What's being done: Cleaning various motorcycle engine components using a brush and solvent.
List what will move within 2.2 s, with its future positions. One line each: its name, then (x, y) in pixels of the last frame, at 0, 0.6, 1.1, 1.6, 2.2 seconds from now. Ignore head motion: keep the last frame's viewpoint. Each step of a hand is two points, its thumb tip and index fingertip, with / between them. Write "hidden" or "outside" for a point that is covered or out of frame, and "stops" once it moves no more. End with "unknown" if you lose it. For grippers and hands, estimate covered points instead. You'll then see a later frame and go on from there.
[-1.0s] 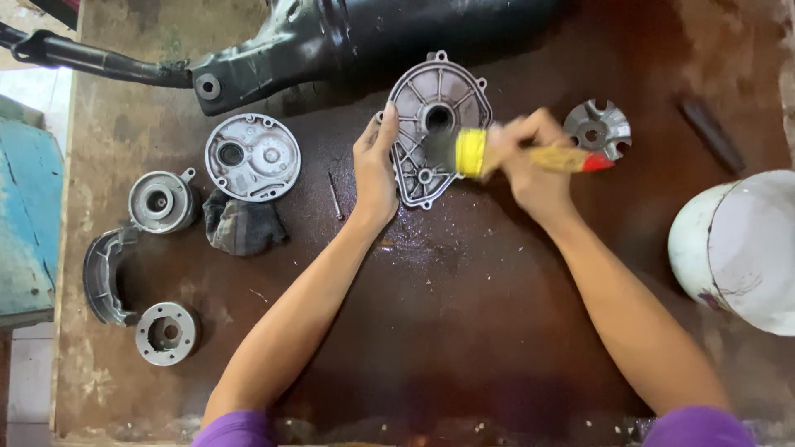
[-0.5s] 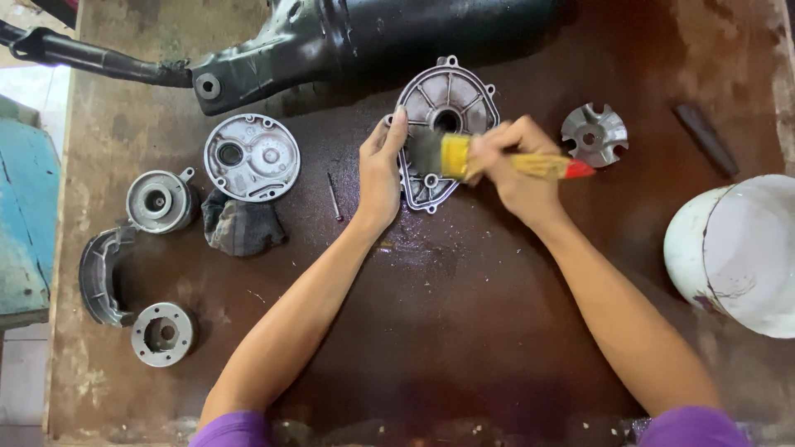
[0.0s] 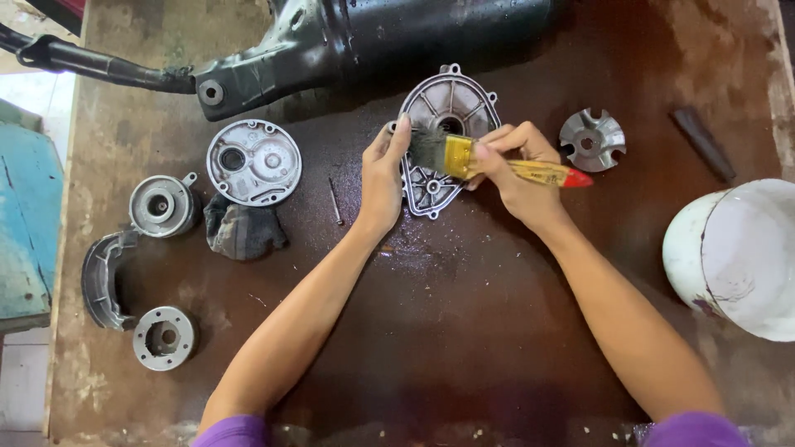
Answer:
yellow paintbrush with red tip: (499, 165) (534, 147) (538, 153) stops
right hand: (485, 146)/(499, 147) (513, 126)/(528, 145) (510, 136)/(524, 151) (516, 140)/(535, 155) (514, 135)/(536, 167)

